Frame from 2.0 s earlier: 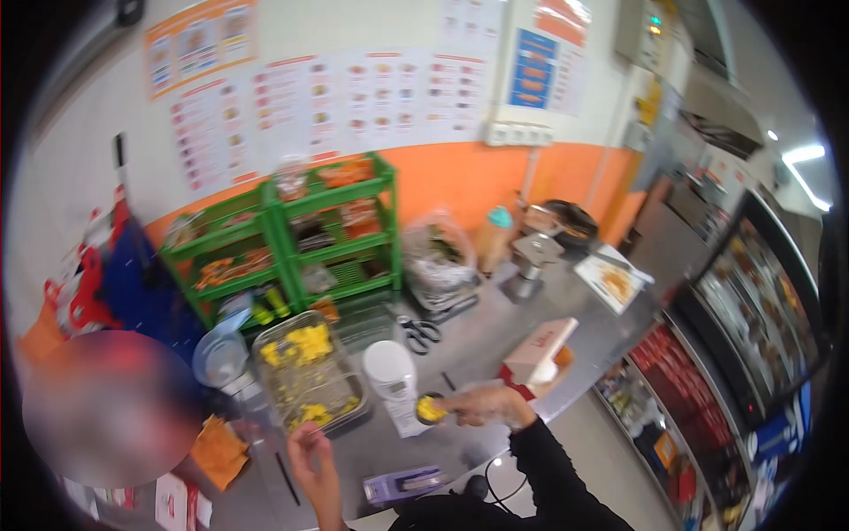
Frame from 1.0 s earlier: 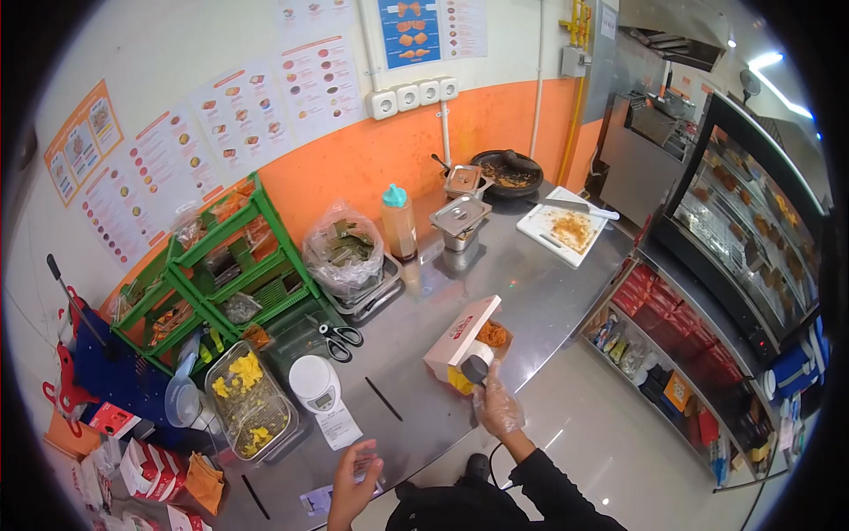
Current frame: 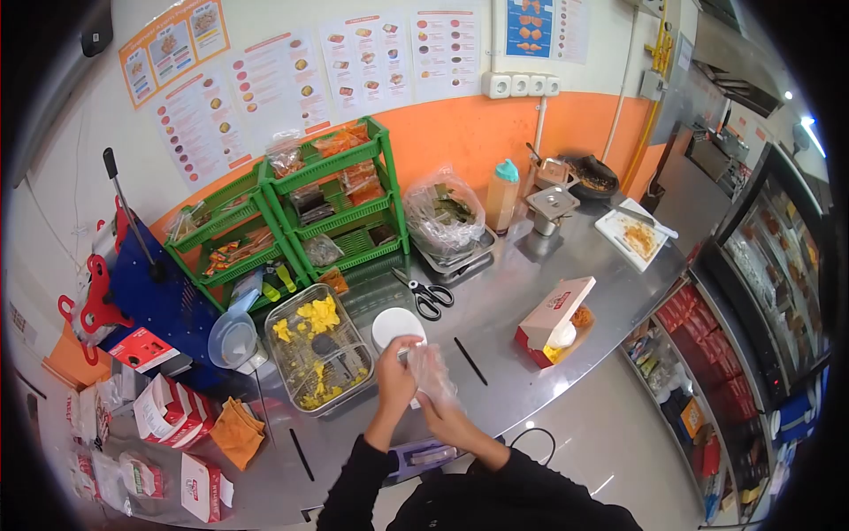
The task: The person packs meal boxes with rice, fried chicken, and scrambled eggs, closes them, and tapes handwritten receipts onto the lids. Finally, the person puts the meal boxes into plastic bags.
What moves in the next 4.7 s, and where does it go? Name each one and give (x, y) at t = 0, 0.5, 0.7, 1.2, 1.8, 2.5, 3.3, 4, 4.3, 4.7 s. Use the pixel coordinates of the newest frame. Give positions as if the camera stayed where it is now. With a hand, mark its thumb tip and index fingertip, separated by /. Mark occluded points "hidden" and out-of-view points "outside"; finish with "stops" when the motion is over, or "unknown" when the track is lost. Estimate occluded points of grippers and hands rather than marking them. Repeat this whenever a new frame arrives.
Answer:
clear plastic glove: (431, 376) (370, 286) (393, 280) stops
black pen: (471, 361) (471, 357) (478, 354) (440, 385) (442, 387) (452, 383) (440, 392) (432, 386) (453, 340) (459, 332)
left hand: (413, 349)/(404, 334) (367, 278)/(325, 273) (386, 296)/(360, 277) (413, 401)/(410, 382) (413, 404)/(408, 381) (413, 405)/(407, 381) (414, 407)/(407, 382) (412, 406)/(405, 379) (414, 406)/(405, 384) (531, 373)/(500, 346)
right hand: (418, 395)/(418, 363) (475, 379)/(486, 369) (461, 371)/(462, 374) (425, 389)/(424, 385) (425, 390)/(424, 388) (431, 385)/(430, 384) (425, 393)/(425, 391) (416, 387)/(415, 384) (443, 358)/(451, 367) (557, 378)/(571, 382)

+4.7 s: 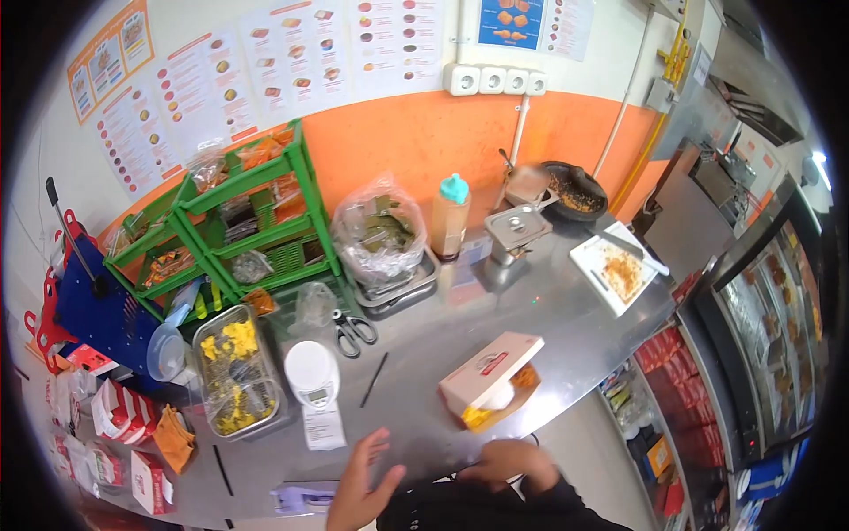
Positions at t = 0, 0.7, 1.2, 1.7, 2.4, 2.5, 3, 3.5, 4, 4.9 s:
red and white meal box with rice, chicken and egg: (492, 381) (491, 380) (492, 381) (491, 387) (493, 388) (493, 387) (492, 387) (487, 383) (412, 468) (192, 516)
purple tape dispenser: (305, 499) (305, 499) (305, 499) (305, 499) (305, 499) (305, 499) (305, 499) (305, 499) (305, 499) (244, 496)
left hand: (406, 472)/(380, 431) (457, 395)/(447, 380) (457, 412)/(449, 389) (484, 417)/(462, 393) (484, 432)/(482, 402) (483, 431)/(482, 402) (481, 429)/(476, 405) (465, 408)/(444, 396) (386, 504)/(358, 491) outside
right hand: (460, 464)/(482, 466) (533, 345)/(517, 334) (536, 364)/(520, 345) (540, 380)/(520, 359) (545, 393)/(532, 375) (544, 392)/(533, 376) (539, 391)/(533, 376) (526, 373)/(519, 374) (461, 435)/(442, 426) (229, 473)/(223, 480)

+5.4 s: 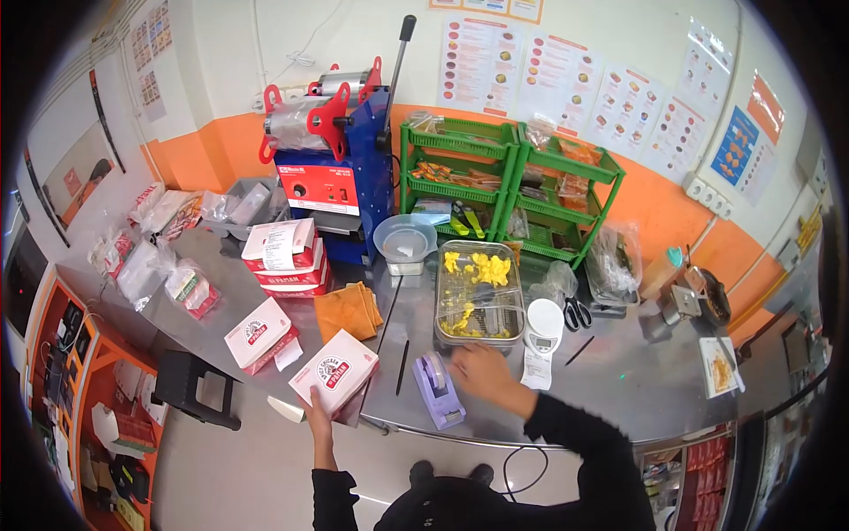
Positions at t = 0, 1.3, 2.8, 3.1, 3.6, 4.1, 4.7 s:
long white paper receipt: (537, 370) (537, 370) (507, 383) (345, 378) (329, 367) (329, 361) (318, 361)
left hand: (312, 387)/(304, 387) (346, 398)/(341, 396) (344, 396)/(332, 379) (343, 379)/(340, 366) (328, 366)/(317, 343) (324, 362)/(317, 341) (322, 364)/(307, 344)
right hand: (449, 370)/(452, 365) (344, 384)/(342, 384) (518, 375)/(516, 370) (383, 387)/(383, 382) (455, 408)/(459, 407) (463, 428)/(460, 432) (344, 365)/(346, 366)

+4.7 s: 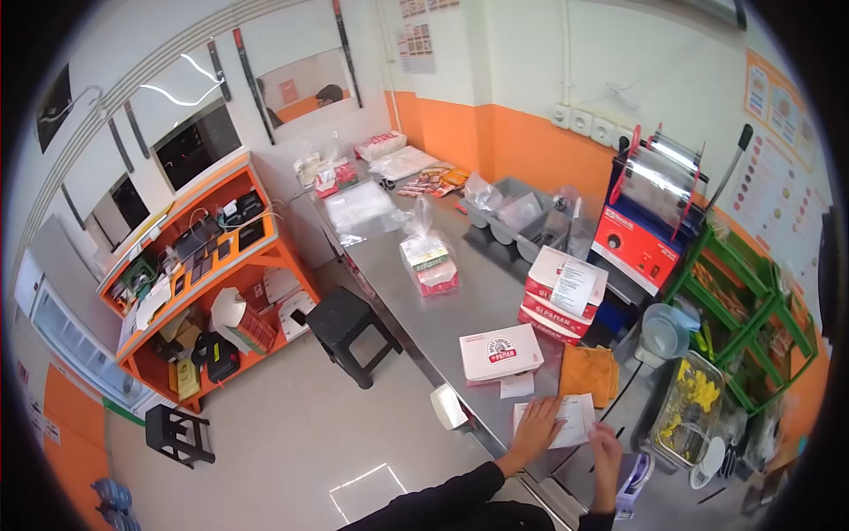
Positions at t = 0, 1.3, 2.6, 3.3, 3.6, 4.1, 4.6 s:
left hand: (564, 422)/(562, 398) (561, 428)/(563, 400) (573, 446)/(581, 430) (508, 393)/(508, 371) (492, 371)/(494, 360) (487, 364)/(489, 357) (486, 364)/(488, 355)
right hand: (592, 436)/(589, 436) (622, 443)/(625, 447) (583, 423)/(585, 420) (650, 503)/(650, 504) (628, 510)/(627, 507) (612, 529)/(607, 530) (498, 359)/(498, 359)

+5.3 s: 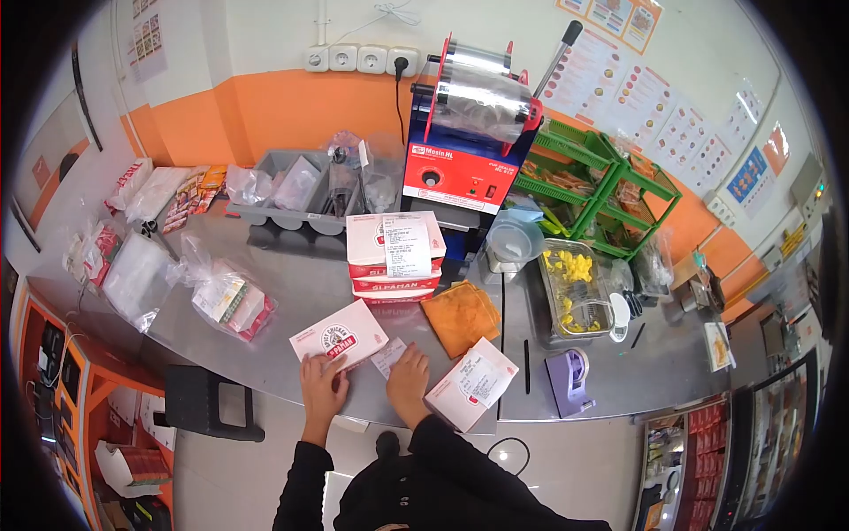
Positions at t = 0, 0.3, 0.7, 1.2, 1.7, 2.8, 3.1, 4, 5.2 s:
short white paper receipt: (389, 357) (387, 385) (344, 347) (334, 334) (327, 339) (339, 338) (339, 338) (344, 337) (342, 330)
left hand: (345, 375)/(342, 359) (370, 386)/(373, 379) (336, 333)/(335, 326) (322, 322)/(323, 320) (317, 330)/(318, 323) (341, 335)/(333, 324) (335, 345)/(333, 327) (332, 378)/(332, 335) (336, 370)/(330, 332)
right hand: (394, 365)/(404, 353) (385, 392)/(388, 378) (590, 381)/(591, 382) (596, 401)/(593, 405) (576, 422)/(573, 423) (334, 309)/(339, 305) (338, 311)/(340, 306) (342, 364)/(349, 367) (348, 367)/(359, 368)

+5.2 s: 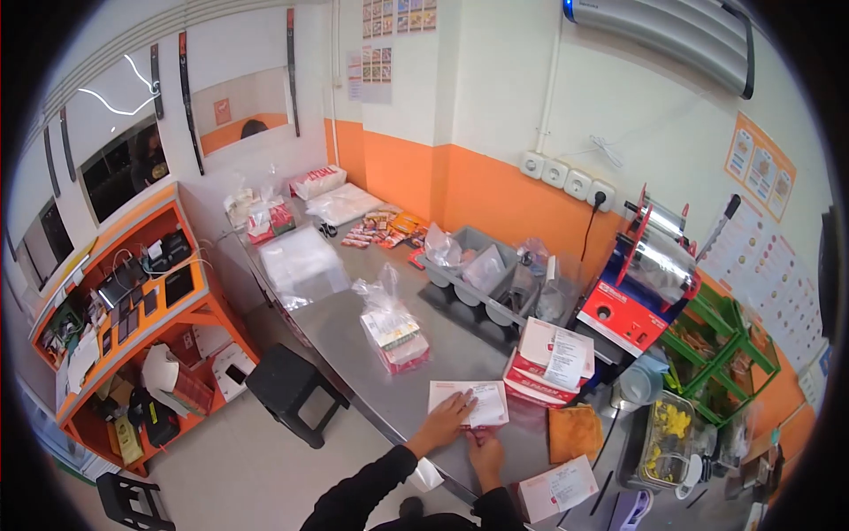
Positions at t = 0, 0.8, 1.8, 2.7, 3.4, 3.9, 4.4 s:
short white paper receipt: (486, 404) (474, 374) stops
meal box tied in a clear plastic bag: (394, 335) (393, 327) (374, 248) stops
clear plastic bag: hidden (309, 260) (316, 254) (342, 303) (360, 336) (385, 337) (373, 335)
left hand: (461, 431)/(476, 400) (319, 288)/(319, 273) (304, 246)/(311, 244) (348, 317)/(354, 313) (344, 300)/(348, 305) (347, 329)/(352, 321) (341, 323)/(342, 330)
right hand: (470, 433)/(478, 438) (376, 354)/(422, 350) (329, 265)/(327, 266) (353, 315)/(357, 313) (382, 351)/(389, 346) (409, 352)/(409, 347) (397, 327)/(410, 328)

